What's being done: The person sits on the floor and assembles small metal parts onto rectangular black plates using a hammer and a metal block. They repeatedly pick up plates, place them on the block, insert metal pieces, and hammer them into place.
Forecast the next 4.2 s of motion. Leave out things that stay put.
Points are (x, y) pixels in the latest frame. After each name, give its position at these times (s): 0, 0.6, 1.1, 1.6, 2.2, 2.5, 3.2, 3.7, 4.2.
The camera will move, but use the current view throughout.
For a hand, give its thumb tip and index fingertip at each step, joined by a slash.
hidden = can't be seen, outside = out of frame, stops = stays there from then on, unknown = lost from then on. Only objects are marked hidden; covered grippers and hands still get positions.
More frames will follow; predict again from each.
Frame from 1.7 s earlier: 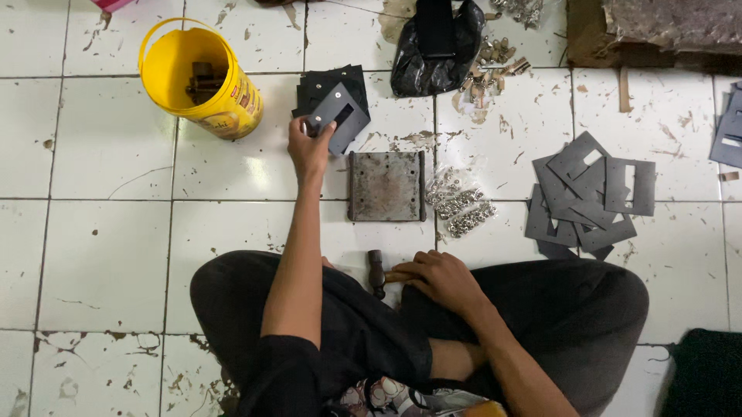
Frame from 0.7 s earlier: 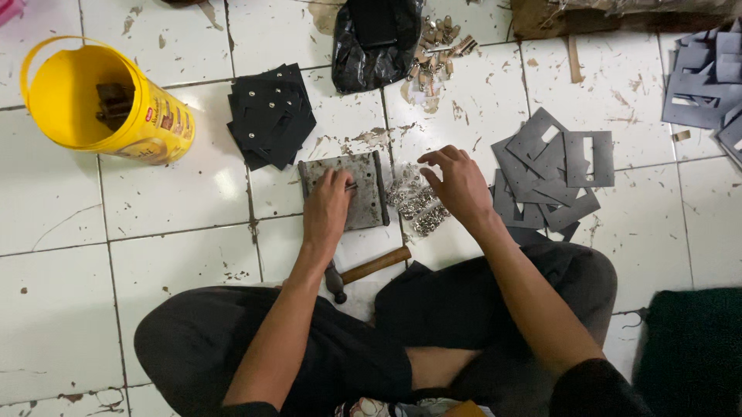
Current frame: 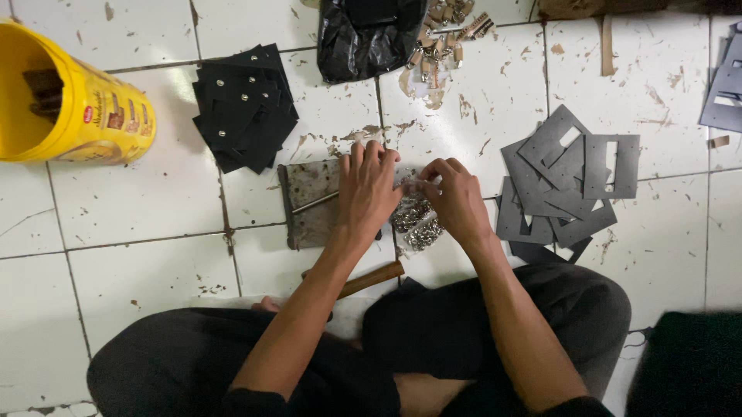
left hand: (406, 185)/(394, 164) (389, 197)/(389, 180) (394, 200)/(392, 186) (401, 196)/(391, 197) (398, 191)/(394, 190) (401, 186)/(394, 189) (396, 184)/(394, 184) (398, 179)/(397, 186) (400, 188)/(396, 183)
right hand: (419, 187)/(421, 180) (433, 177)/(426, 172) (422, 187)/(417, 178) (417, 189)/(414, 185) (416, 188)/(411, 184) (420, 186)/(414, 186) (412, 189)/(411, 186) (407, 189)/(411, 185) (412, 183)/(412, 188)

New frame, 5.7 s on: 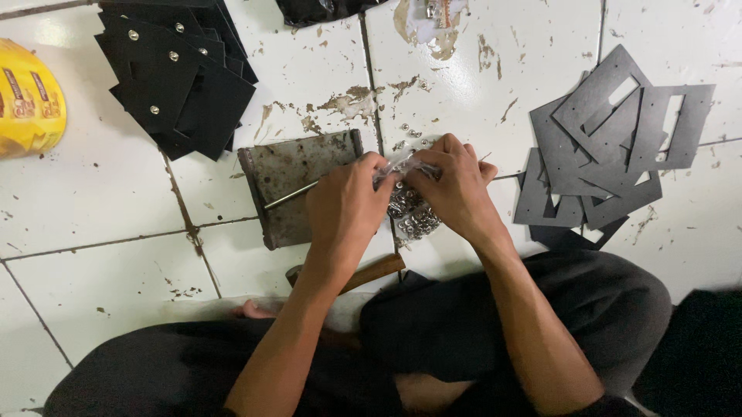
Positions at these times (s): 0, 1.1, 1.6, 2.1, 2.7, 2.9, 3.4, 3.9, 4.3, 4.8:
left hand: (391, 178)/(386, 174) (393, 165)/(389, 160) (392, 160)/(384, 156) (391, 161)/(386, 159) (394, 161)/(391, 157) (396, 177)/(391, 153) (384, 184)/(393, 157) (390, 176)/(390, 161) (393, 168)/(384, 167) (391, 164)/(387, 161)
right hand: (407, 176)/(410, 173) (409, 163)/(410, 160) (407, 164)/(406, 159) (409, 164)/(407, 159) (404, 161)/(408, 156) (408, 158)/(408, 156) (400, 176)/(410, 156) (407, 171)/(412, 166) (409, 165)/(408, 160) (405, 165)/(408, 157)

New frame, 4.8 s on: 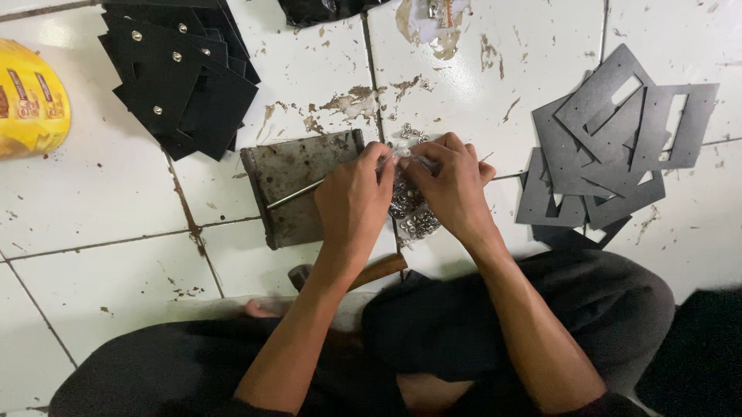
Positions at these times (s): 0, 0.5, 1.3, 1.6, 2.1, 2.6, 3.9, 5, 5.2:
clear plastic bag of metal rivets: (402, 178) (405, 178) (406, 177) (407, 178) (419, 181) (423, 185) (433, 187) (409, 181) (409, 181)
left hand: (392, 165)/(388, 162) (395, 165)/(389, 164) (394, 172)/(386, 171) (394, 178)/(388, 177) (396, 196)/(400, 189) (405, 200)/(407, 181) (417, 226)/(419, 176) (107, 218)/(107, 191) (92, 222)/(93, 193)
right hand: (405, 166)/(408, 158) (407, 164)/(408, 161) (409, 163)/(407, 153) (413, 166)/(408, 155) (442, 144)/(441, 131) (421, 137)/(416, 125) (397, 148)/(395, 109) (399, 125)/(400, 119) (399, 119)/(403, 118)

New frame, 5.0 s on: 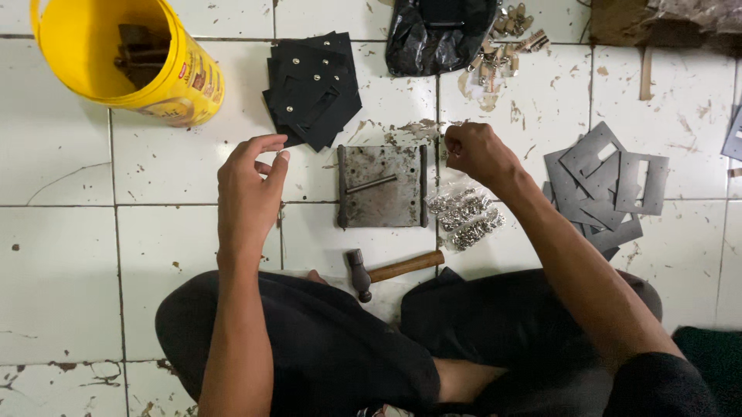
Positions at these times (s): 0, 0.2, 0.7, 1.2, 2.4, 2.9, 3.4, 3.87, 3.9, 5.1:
left hand: (284, 154)/(284, 140) (272, 155)/(275, 139) (251, 152)/(254, 136) (249, 154)/(253, 137) (437, 174)/(441, 142) (446, 160)/(446, 142) (446, 159)/(452, 145) (443, 155)/(443, 146) (443, 155)/(443, 147) (449, 150)/(448, 147)
right hand: (451, 156)/(453, 152) (454, 151)/(457, 150) (336, 187)/(336, 179) (289, 200)/(293, 199) (469, 159)/(465, 142) (480, 167)/(477, 145) (466, 166)/(464, 141) (462, 162)/(463, 144) (462, 161)/(463, 144) (465, 160)/(466, 152)

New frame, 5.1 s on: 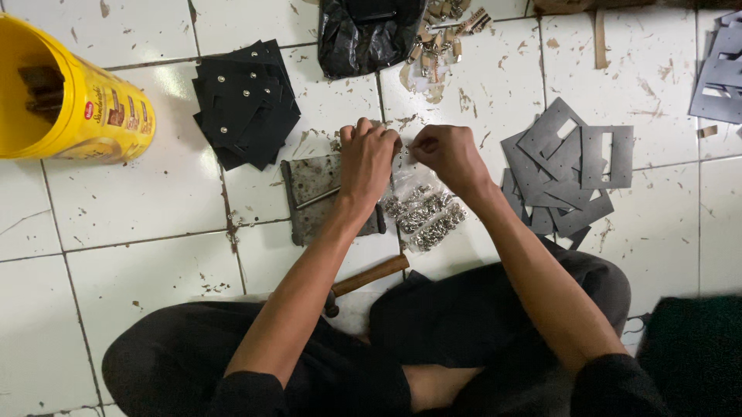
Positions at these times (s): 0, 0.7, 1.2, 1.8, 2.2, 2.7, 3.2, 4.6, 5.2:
left hand: (395, 148)/(394, 145) (214, 209)/(223, 214) (214, 201)/(213, 194) (395, 153)/(395, 145) (398, 150)/(396, 149) (398, 148)/(398, 146) (238, 203)/(240, 202) (179, 203)/(183, 202) (168, 218)/(171, 199)
right hand: (411, 157)/(412, 149) (252, 215)/(242, 216) (241, 215)/(234, 207) (420, 161)/(415, 154) (419, 155)/(416, 155) (429, 151)/(427, 148) (337, 158)/(336, 150) (361, 145)/(362, 144) (304, 195)/(299, 186)

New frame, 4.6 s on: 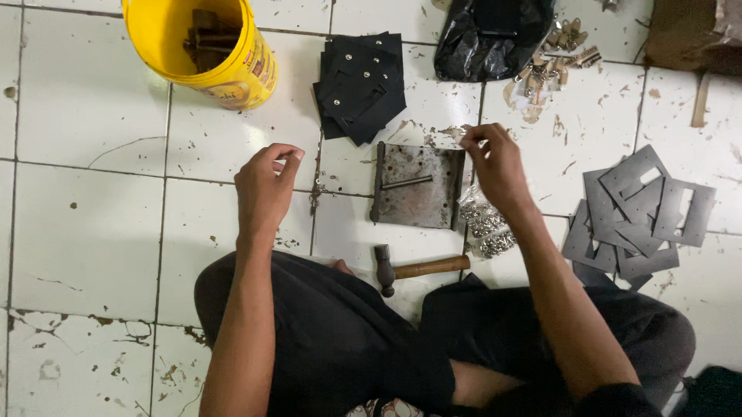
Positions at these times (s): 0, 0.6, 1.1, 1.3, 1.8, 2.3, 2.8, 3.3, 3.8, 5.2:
left hand: (299, 154)/(300, 154) (280, 165)/(287, 150) (204, 237)/(198, 224) (191, 240)/(193, 230) (266, 217)/(267, 216) (306, 190)/(302, 187) (335, 178)/(335, 172) (481, 167)/(483, 154) (476, 163)/(475, 159) (510, 152)/(514, 147)
right hand: (465, 142)/(464, 142) (409, 173)/(405, 164) (546, 211)/(539, 207) (528, 219)/(520, 213) (473, 221)/(466, 213) (344, 207)/(334, 203) (526, 164)/(523, 154) (500, 164)/(497, 153) (497, 165)/(496, 162) (535, 150)/(515, 150)

